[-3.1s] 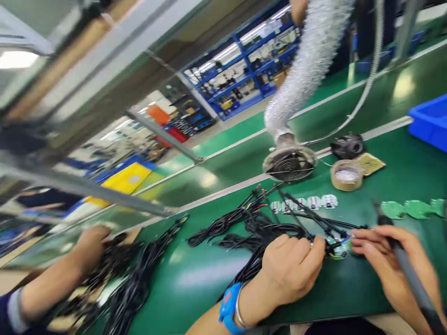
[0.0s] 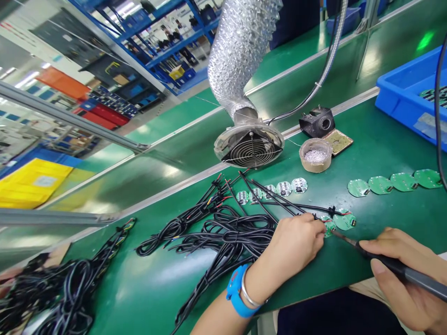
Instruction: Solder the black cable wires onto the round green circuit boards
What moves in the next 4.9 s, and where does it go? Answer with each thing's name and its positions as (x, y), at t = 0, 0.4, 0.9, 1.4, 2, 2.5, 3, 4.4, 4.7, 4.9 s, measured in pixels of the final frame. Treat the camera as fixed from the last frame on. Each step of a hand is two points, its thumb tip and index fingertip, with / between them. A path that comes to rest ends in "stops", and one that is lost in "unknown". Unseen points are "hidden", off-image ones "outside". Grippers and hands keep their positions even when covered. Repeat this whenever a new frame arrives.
soldering iron: (397, 267) (390, 272) (387, 272) (402, 283) (418, 280) (398, 275) (397, 278) hidden hidden (407, 252)
coiled black cable: (170, 232) (170, 232) (170, 232) (170, 232) (170, 232) (170, 232) (170, 232) (185, 224) (82, 221) (276, 201)
strip of round green circuit boards: (327, 228) (327, 228) (327, 228) (327, 228) (327, 228) (327, 228) (327, 228) (327, 228) (338, 226) (350, 224)
left hand: (319, 233)/(320, 238) (320, 230)/(317, 232) (320, 229)/(317, 233) (319, 228)/(318, 233) (324, 236)/(319, 239) (322, 235)/(320, 235) (321, 236)/(322, 235) (186, 203)/(184, 207) outside (337, 232)/(339, 237)
right hand: (376, 259)/(363, 250) (365, 261)/(352, 250) (366, 258)/(353, 250) (381, 269)/(366, 260) (390, 269)/(381, 257) (379, 261)/(367, 258) (376, 265)/(364, 259) unknown

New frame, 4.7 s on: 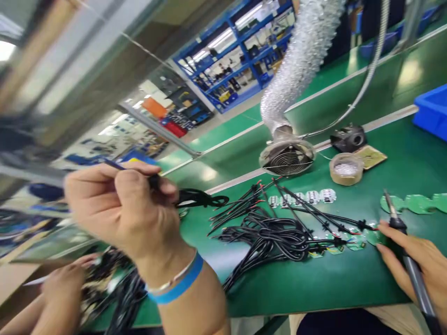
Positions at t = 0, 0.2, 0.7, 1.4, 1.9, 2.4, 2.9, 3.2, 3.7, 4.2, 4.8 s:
soldering iron: hidden outside outside (444, 270) outside outside outside outside outside outside outside
coiled black cable: (185, 197) (326, 203) (332, 203) (327, 206) (315, 204) stops
strip of round green circuit boards: (369, 241) (384, 236) (385, 232) stops
left hand: (168, 170)/(162, 185) (371, 237)/(373, 241) (410, 247)/(388, 242) (397, 233)/(378, 237) (366, 236)/(365, 243) (364, 232)/(365, 239) (364, 231)/(364, 239) (365, 230)/(365, 238) (371, 236)/(367, 239) (369, 234)/(366, 240) (371, 244)/(371, 243)

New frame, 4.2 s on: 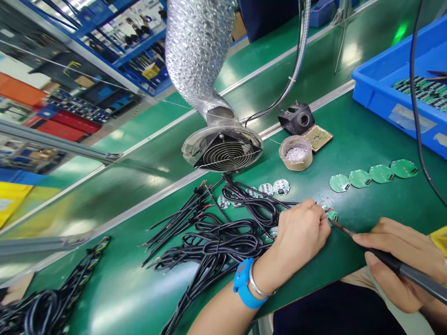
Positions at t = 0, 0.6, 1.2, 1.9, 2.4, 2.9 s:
soldering iron: (394, 264) (407, 264) (404, 258) (403, 259) (417, 247) (390, 201)
strip of round green circuit boards: (330, 218) (330, 218) (330, 218) (330, 218) (330, 218) (331, 228)
left hand: (321, 218)/(319, 224) (322, 229)/(323, 227) (322, 225)/(320, 227) (319, 227)/(323, 234) (320, 226)/(322, 233) (326, 233)/(324, 224)
right hand: (371, 249)/(356, 240) (384, 251)/(369, 243) (383, 246)/(367, 239) (380, 249)/(367, 240) (394, 236)/(384, 227) (341, 178)/(332, 161)

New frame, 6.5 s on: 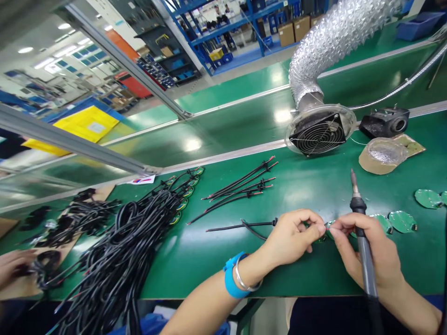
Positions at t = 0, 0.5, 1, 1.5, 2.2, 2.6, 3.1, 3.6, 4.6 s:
soldering iron: (365, 247) (385, 240) (382, 241) (389, 245) (390, 248) (389, 249) (391, 246) (383, 245) (390, 255)
short black cable: (255, 225) (255, 224) (258, 222) (259, 222) (260, 222) (261, 222) (260, 223) (279, 228) (279, 228)
short black cable: (255, 233) (255, 233) (255, 233) (255, 233) (255, 233) (255, 233) (255, 233) (265, 222) (267, 242)
left hand: (324, 228)/(321, 232) (316, 233)/(318, 237) (316, 229)/(318, 235) (314, 230)/(316, 234) (320, 228)/(318, 230) (319, 228)/(318, 230) (320, 229)/(319, 230) (278, 215)/(281, 208) (319, 231)/(320, 231)
right hand: (335, 232)/(336, 225) (368, 236)/(358, 225) (366, 237)/(357, 231) (372, 242)/(362, 233) (371, 244)/(362, 235) (370, 243)/(361, 233) (375, 243)/(366, 233) (376, 247)/(369, 233) (372, 251)/(363, 239)

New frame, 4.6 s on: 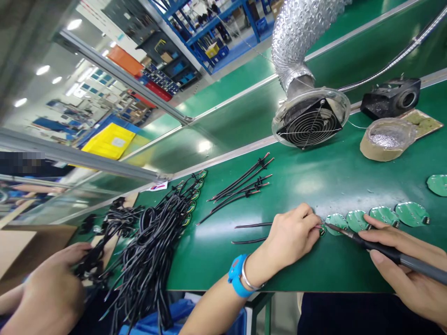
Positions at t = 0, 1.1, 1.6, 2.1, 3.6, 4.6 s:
soldering iron: (391, 254) (403, 242) (393, 246) (399, 254) (429, 246) (422, 252)
short black cable: (264, 240) (267, 235) (279, 241) (277, 236) (281, 232) (284, 230)
left hand: (317, 227)/(319, 227) (317, 223)/(317, 224) (342, 230)/(341, 243) (333, 218)/(335, 224) (332, 217)/(333, 223) (338, 219)/(334, 222)
right hand: (372, 249)/(362, 236) (382, 237)/(373, 218) (349, 222)/(352, 208) (366, 231)/(364, 217) (409, 240)/(398, 227) (398, 244)/(388, 234)

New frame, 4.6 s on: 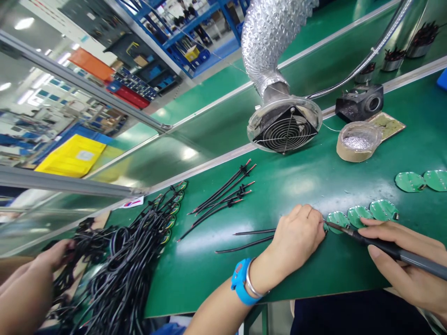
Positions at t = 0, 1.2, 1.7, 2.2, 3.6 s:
soldering iron: (391, 249) hidden hidden (393, 233) (415, 241)
short black cable: (264, 241) (281, 240) stops
short black cable: (210, 214) (215, 210) (218, 207) (263, 200) (290, 200)
left hand: (320, 223)/(316, 226) (233, 207)/(236, 207) (230, 207)/(236, 207) (294, 203)/(293, 195) (335, 215)/(335, 218)

